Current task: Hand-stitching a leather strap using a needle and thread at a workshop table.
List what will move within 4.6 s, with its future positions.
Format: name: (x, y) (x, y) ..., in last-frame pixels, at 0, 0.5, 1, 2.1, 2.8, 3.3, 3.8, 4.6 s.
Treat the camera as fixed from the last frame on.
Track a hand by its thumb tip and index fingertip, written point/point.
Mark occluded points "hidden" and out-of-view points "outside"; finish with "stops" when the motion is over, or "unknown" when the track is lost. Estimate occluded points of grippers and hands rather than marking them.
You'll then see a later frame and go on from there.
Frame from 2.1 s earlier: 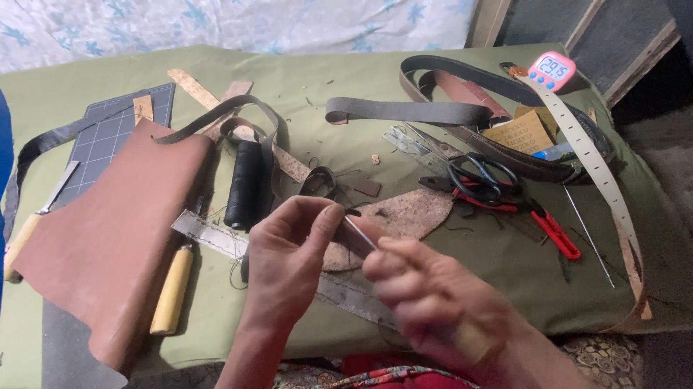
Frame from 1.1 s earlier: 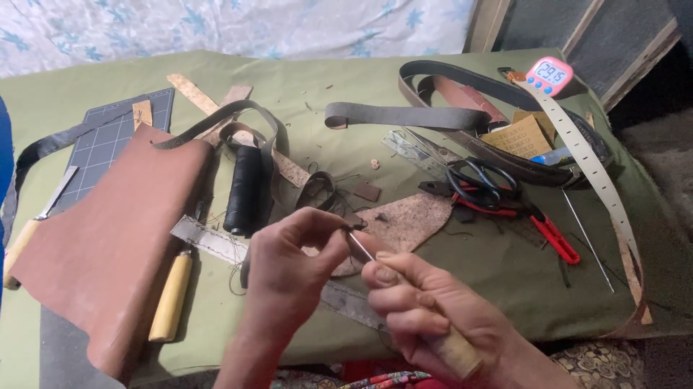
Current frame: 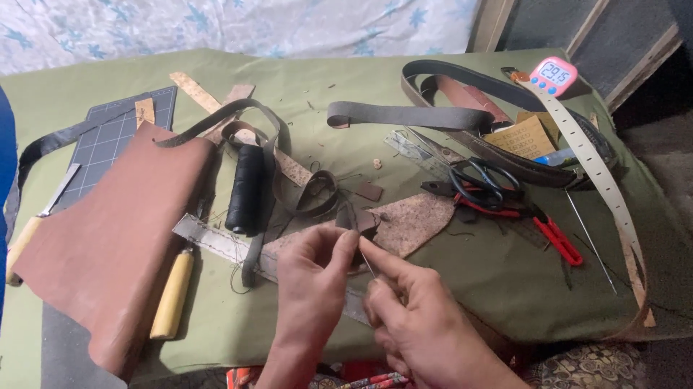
wooden-handled stitching awl: (384, 300) (406, 324) (398, 319) (418, 335) (412, 324) (398, 326) (389, 301) (385, 207)
long stitched leather strap: (350, 221) (350, 224) (348, 224) (351, 229) (348, 231) (356, 244) (362, 254) (328, 219)
left hand: (355, 234)/(358, 244) (354, 233)/(355, 246) (356, 235)/(353, 247) (357, 251)/(362, 252) (368, 251)/(368, 260) (353, 248)/(360, 258) (355, 246)/(361, 253) (307, 201)/(319, 200)
right hand: (365, 286)/(354, 236) (375, 274)/(359, 242) (375, 284)/(361, 245) (380, 269)/(385, 271) (385, 287)/(371, 251) (375, 293)/(361, 253) (375, 282)/(367, 240) (343, 199)/(332, 184)

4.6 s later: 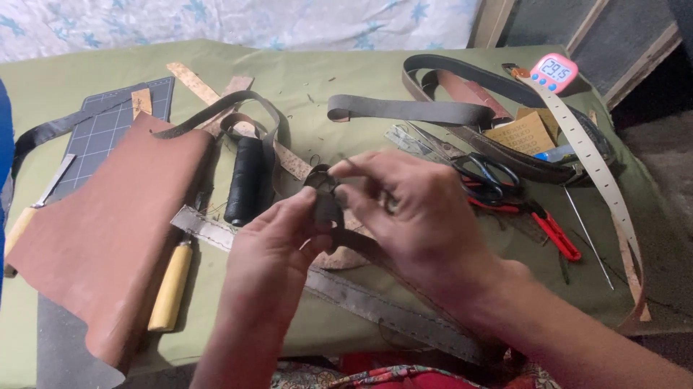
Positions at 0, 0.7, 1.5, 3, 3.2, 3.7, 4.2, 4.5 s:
wooden-handled stitching awl: (389, 202) (368, 213) (369, 213) (420, 190) (418, 192) (417, 192) (416, 194) (418, 203)
long stitched leather strap: (330, 213) (344, 229) (349, 234) (363, 187) (363, 188) (359, 177) (364, 173) (363, 191)
left hand: (308, 194)/(320, 194) (337, 209)/(347, 214) (347, 216)/(356, 218) (318, 136)/(331, 130) (317, 140)/(325, 134) (303, 137)/(308, 148) (300, 144)/(304, 154) (268, 154)/(255, 111)
right hand: (347, 193)/(336, 178) (348, 213)/(356, 218) (355, 224)/(365, 227) (351, 122)/(342, 140) (348, 126)/(338, 146) (353, 133)/(344, 143) (360, 136)/(351, 137) (360, 157)/(347, 153)

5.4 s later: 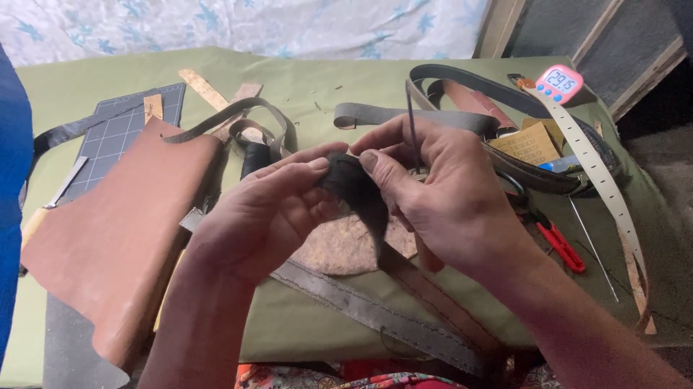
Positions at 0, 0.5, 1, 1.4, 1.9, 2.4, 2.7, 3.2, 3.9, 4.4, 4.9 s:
wooden-handled stitching awl: (421, 178) (413, 179) (428, 202) (428, 214) (459, 196) (436, 249) (426, 258) (426, 253) (418, 258) (396, 265) (411, 297)
long stitched leather strap: (366, 200) (367, 200) (353, 202) (365, 197) (357, 187) (356, 189) (347, 193) (345, 188) (362, 181) (371, 182) (376, 205)
left hand: (321, 168)/(343, 151) (319, 165)/(341, 146) (319, 168)/(337, 145) (333, 179)/(337, 181) (308, 156)/(310, 156) (316, 170)/(325, 162) (328, 173)/(337, 166) (334, 178)/(345, 177) (345, 178)/(349, 173) (344, 181)/(345, 178) (348, 207)/(345, 202)
right hand: (365, 158)/(356, 156) (351, 173)/(354, 147) (372, 152)/(373, 159) (375, 140)/(375, 160) (411, 175)/(413, 172) (374, 180)/(356, 135) (358, 194)/(331, 158) (358, 195)/(334, 179) (359, 192)/(345, 175) (348, 198)/(347, 179) (350, 211)/(354, 202)

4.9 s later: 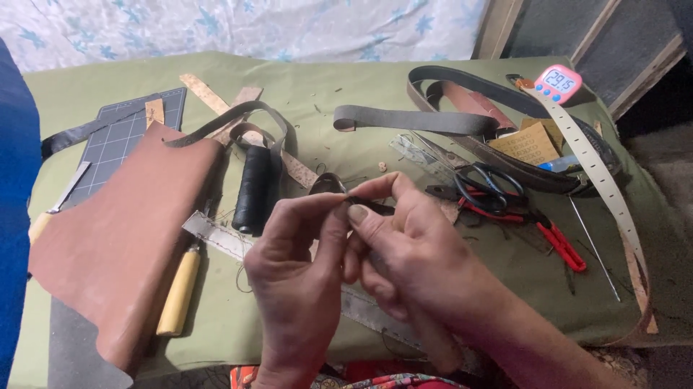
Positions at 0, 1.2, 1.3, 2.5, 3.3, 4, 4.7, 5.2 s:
wooden-handled stitching awl: (409, 297) (377, 245) (376, 244) (386, 241) (394, 246) (388, 230) stops
long stitched leather strap: (374, 206) (352, 196) (353, 195) (346, 197) (368, 187) (361, 182) stops
black stitching thread: hidden (325, 186) (327, 188) (331, 184) hidden hidden (329, 159) (332, 162)
left hand: (346, 209)/(343, 204) (314, 182)/(319, 194) (317, 176)/(326, 186) (149, 256)/(137, 258) (340, 184)/(355, 188) (326, 174)/(332, 189) (334, 140)/(299, 175) (337, 137)/(317, 167)
right hand: (348, 213)/(352, 203) (333, 239)/(322, 189) (336, 242)/(318, 186) (354, 232)/(335, 187) (357, 213)/(357, 158) (347, 216)/(338, 171) (350, 218)/(338, 171) (353, 220)/(339, 172)

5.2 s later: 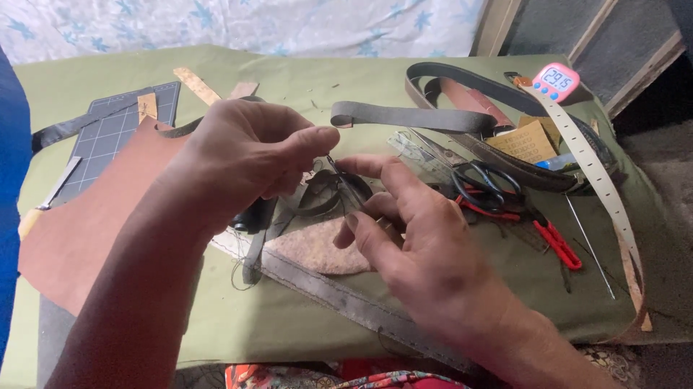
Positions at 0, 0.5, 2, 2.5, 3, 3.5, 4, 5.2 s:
wooden-handled stitching awl: (388, 229) (389, 230) (385, 232) (393, 267) (423, 280) (432, 238) (381, 186) (425, 173)
long stitched leather strap: (357, 184) (359, 187) (347, 184) (343, 182) (323, 172) (339, 197) (343, 210) (344, 195)
black stitching thread: (329, 159) (330, 164) hidden hidden hidden hidden (306, 154) (320, 154)
left hand: (335, 134)/(313, 164) (327, 144)/(317, 177) (316, 169)/(315, 167) (322, 171)/(319, 179) (281, 156)/(279, 163) (293, 170)/(282, 168) (305, 174)/(306, 171) (302, 169)/(296, 166)
right hand: (350, 219)/(336, 170) (353, 218)/(337, 171) (349, 214)/(347, 175) (357, 213)/(336, 167) (375, 221)/(345, 174) (380, 177)/(367, 154) (320, 177)/(316, 170) (364, 134)/(370, 138)

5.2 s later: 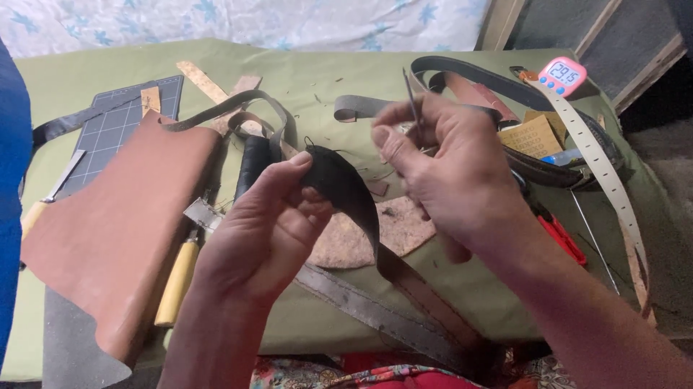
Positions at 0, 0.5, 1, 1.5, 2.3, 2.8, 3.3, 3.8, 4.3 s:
wooden-handled stitching awl: (431, 168) (395, 161) (422, 159) (426, 145) (408, 162) (401, 170) (398, 173) (403, 170) (401, 181)
long stitched leather strap: (349, 190) (351, 198) (363, 176) (378, 126) (371, 147) (371, 158) (369, 162) (371, 162) (361, 207)
black stitching thread: (325, 148) (330, 145) (337, 141) (344, 137) (334, 150) (336, 161) (335, 167) (344, 163) hidden
left hand: (306, 163)/(300, 161) (319, 165)/(321, 173) (324, 154)/(314, 158) (316, 170)/(298, 133) (318, 165)/(329, 162) (315, 174)/(316, 169) (314, 168)/(323, 155) (333, 179)/(333, 145) (320, 165)/(327, 154)
right hand: (369, 128)/(376, 132) (337, 158)/(329, 156) (352, 127)/(343, 110) (359, 124)/(357, 121) (356, 142)/(348, 136) (357, 157)/(345, 146) (350, 161)/(343, 147) (362, 163)/(350, 151) (344, 177)/(342, 182)

